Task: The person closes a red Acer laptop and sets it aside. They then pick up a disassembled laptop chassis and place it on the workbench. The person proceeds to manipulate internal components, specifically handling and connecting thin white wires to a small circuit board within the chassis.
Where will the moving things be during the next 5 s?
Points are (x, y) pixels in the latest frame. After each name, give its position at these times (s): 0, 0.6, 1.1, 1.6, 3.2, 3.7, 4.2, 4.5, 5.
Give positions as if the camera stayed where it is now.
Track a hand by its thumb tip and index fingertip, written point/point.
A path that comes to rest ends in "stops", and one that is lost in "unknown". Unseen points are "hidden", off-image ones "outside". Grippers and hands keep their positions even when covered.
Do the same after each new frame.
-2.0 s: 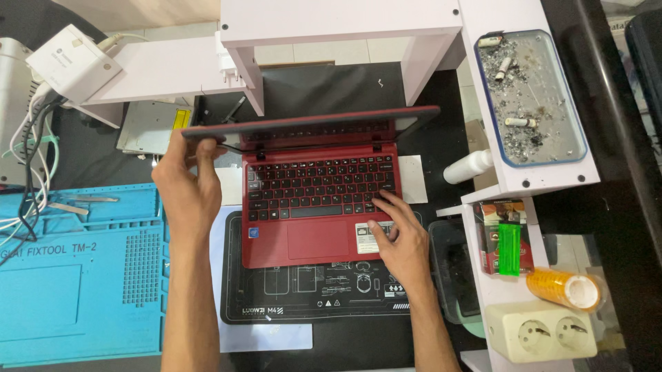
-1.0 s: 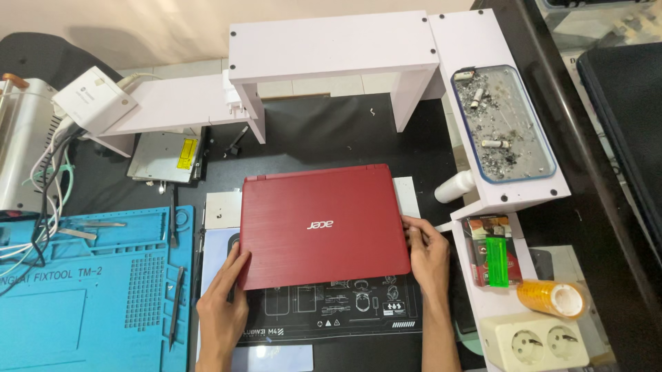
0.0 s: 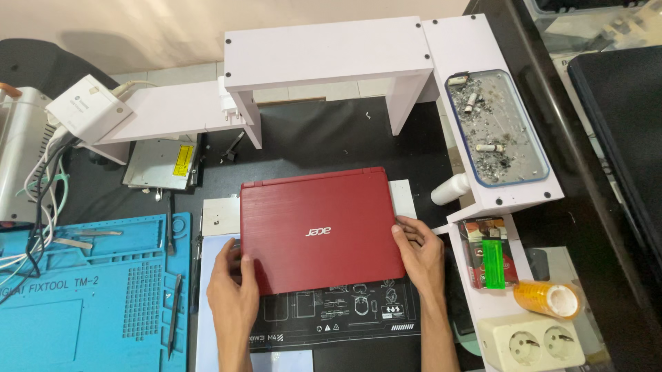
red Acer laptop: (320, 231) (320, 236) (328, 237) (545, 215) outside outside stops
left hand: (247, 259)/(231, 243) (237, 253)/(234, 236) (225, 247)/(225, 225) (405, 121)/(406, 95) outside outside outside outside outside
right hand: (395, 228)/(398, 217) (396, 230)/(386, 215) (420, 257)/(427, 213) outside outside outside outside outside outside

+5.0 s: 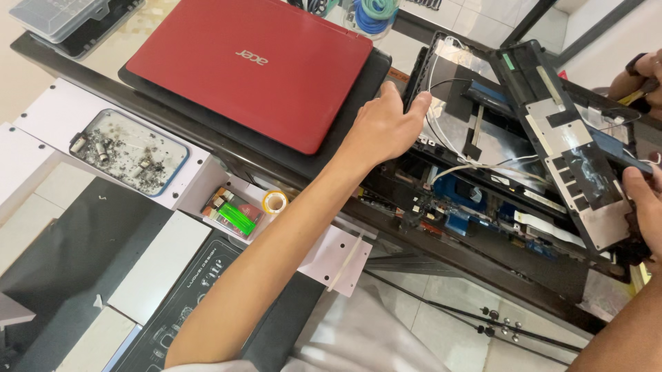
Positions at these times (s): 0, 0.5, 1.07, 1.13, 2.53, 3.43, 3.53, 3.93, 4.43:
black laptop chassis with blue motherboard and screen: (502, 191) (503, 197) (503, 201) (504, 204) (228, 340) outside outside outside outside
foil-lined laptop lid cover: (517, 129) (518, 129) (514, 129) (515, 131) (132, 291) outside outside outside outside
long black and silver access panel: (565, 145) (573, 149) (563, 142) (563, 144) (155, 278) outside outside outside outside
long blue and black laptop battery: (559, 128) (563, 126) (553, 126) (554, 128) (145, 247) outside outside outside outside
thin white antenna wire: hidden hidden hidden hidden hidden (80, 343) (83, 355) (106, 344) (84, 346)
left hand: (427, 94)/(388, 95) (426, 106)/(394, 103) (410, 115)/(385, 105) (408, 115)/(384, 105) (10, 353)/(24, 316) outside outside outside outside
right hand: (630, 178)/(621, 184) (625, 193)/(621, 201) (625, 190)/(626, 192) (625, 186)/(627, 189) unknown

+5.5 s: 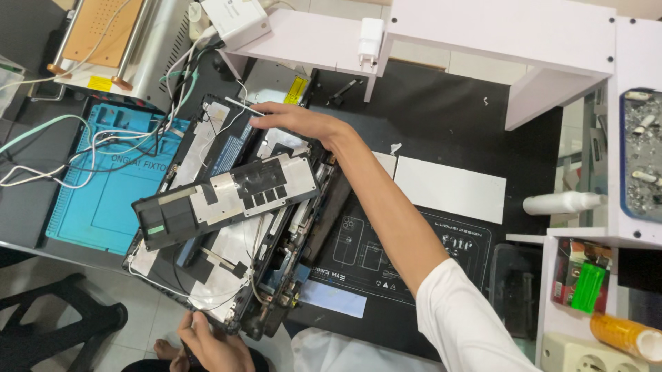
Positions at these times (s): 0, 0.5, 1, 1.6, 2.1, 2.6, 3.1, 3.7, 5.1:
black laptop chassis with blue motherboard and screen: (271, 232) (251, 231) (258, 224) (264, 223) (263, 215) stops
foil-lined laptop lid cover: (222, 212) (215, 216) (221, 213) (216, 209) (205, 211) (201, 207) (201, 202) (208, 197) (208, 200)
long black and silver access panel: (228, 198) (215, 198) (218, 191) (218, 186) (209, 186) (204, 184) (207, 179) (205, 179) (204, 170)
long blue and black laptop battery: (215, 191) (202, 193) (205, 189) (202, 188) (199, 184) (194, 181) (196, 173) stops
thin white antenna wire: (234, 116) (207, 122) (209, 123) (213, 122) (210, 120) (208, 116) (211, 110) (211, 107) hidden
left hand: (196, 316)/(194, 309) (207, 315)/(204, 311) (214, 307)/(206, 304) (212, 301)/(205, 305) (192, 286)/(176, 300) (182, 273)/(176, 291) (176, 269)/(158, 282) (156, 202)/(130, 204) (183, 227)/(147, 204)
right hand: (255, 126)/(254, 108) (230, 124)/(225, 113) (230, 123)/(229, 112) (245, 133)/(239, 111) (260, 136)/(244, 114) (258, 129)/(253, 113) (268, 126)/(248, 122) (265, 126)/(246, 127) (266, 125)/(268, 114)

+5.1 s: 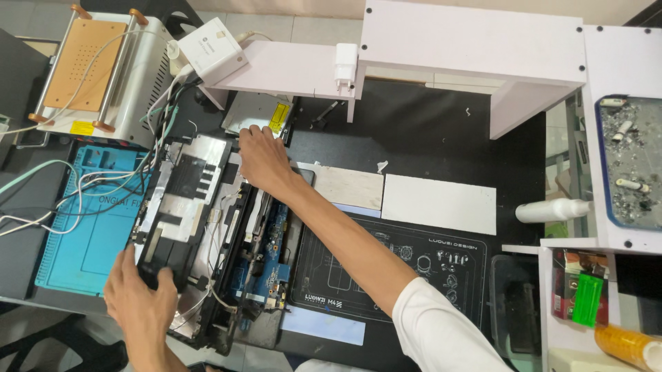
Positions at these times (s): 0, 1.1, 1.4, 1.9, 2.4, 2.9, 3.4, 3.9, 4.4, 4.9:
foil-lined laptop lid cover: (191, 240) (194, 239) (195, 236) (199, 234) (195, 230) (206, 224) (223, 222) (259, 222) (314, 254) (351, 243)
long black and silver access panel: (184, 210) (198, 158) (197, 161) (194, 167) (190, 161) (199, 159) (202, 151) (124, 175) (164, 197) (174, 194)
long blue and black laptop battery: (174, 219) (179, 218) (179, 219) (184, 216) (185, 214) (197, 208) (197, 204) (136, 231) (168, 237) hidden
thin white antenna wire: hidden hidden hidden hidden hidden hidden hidden (297, 131) (375, 180) (431, 190)
left hand: (167, 270)/(127, 251) (201, 211)/(150, 173) (195, 215)/(144, 180) (198, 227)/(146, 189) (187, 217)/(142, 180) (183, 205)/(174, 190) (187, 197)/(178, 176) (123, 226)/(123, 215) (159, 236)/(156, 226) (165, 231)/(146, 217)
right hand: (245, 156)/(246, 145) (245, 150)/(251, 145) (254, 159)/(253, 141) (250, 144)/(258, 148) (254, 157)/(266, 147) (277, 149)/(276, 141) (300, 146)/(295, 137) (359, 168)/(350, 157) (423, 236)/(414, 224) (464, 258)/(456, 245)

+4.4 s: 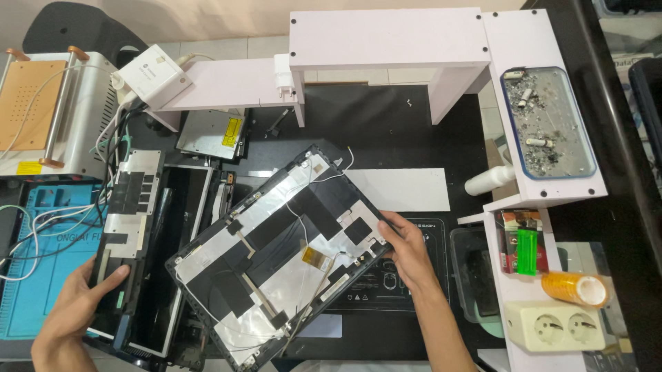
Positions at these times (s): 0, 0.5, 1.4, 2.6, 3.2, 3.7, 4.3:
foil-lined laptop lid cover: (281, 258) (317, 242) (349, 241) (364, 223) (364, 193) (360, 183) (359, 182)
long black and silver access panel: (127, 229) (135, 224) (117, 222) stops
thin white antenna wire: (326, 179) (379, 180) (421, 206) (439, 200) (436, 168) (431, 159) (431, 158)
left hand: (126, 269)/(123, 260) (131, 263)/(111, 252) (124, 244)/(92, 237) (322, 286)/(291, 247) (310, 253)/(301, 229) (312, 245)/(302, 226) (313, 239)/(299, 225)
right hand: (379, 223)/(372, 214) (421, 238)/(414, 227) (443, 272)/(439, 259) (450, 265)/(448, 253) (446, 227)/(444, 216) (430, 224)/(449, 203) (428, 228)/(448, 211)

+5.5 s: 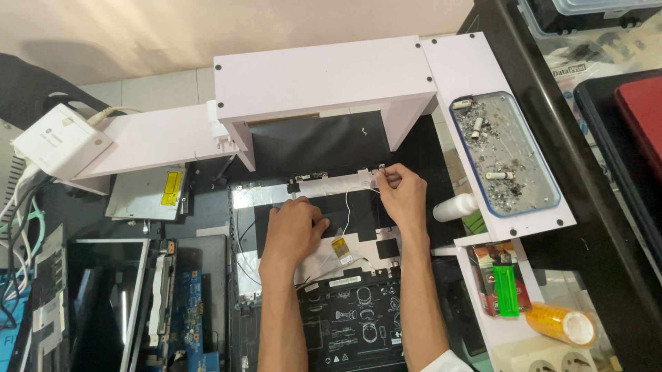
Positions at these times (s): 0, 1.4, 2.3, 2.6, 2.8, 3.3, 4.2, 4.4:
thin white antenna wire: (370, 188) (383, 196) stops
left hand: (326, 224)/(320, 224) (349, 195)/(346, 172) (354, 190)/(366, 174) (347, 187)/(357, 167) (345, 187)/(356, 168) (350, 188)/(363, 173) (356, 181)/(359, 162) (358, 178)/(358, 166)
right hand: (377, 171)/(381, 174) (391, 172)/(394, 171) stops

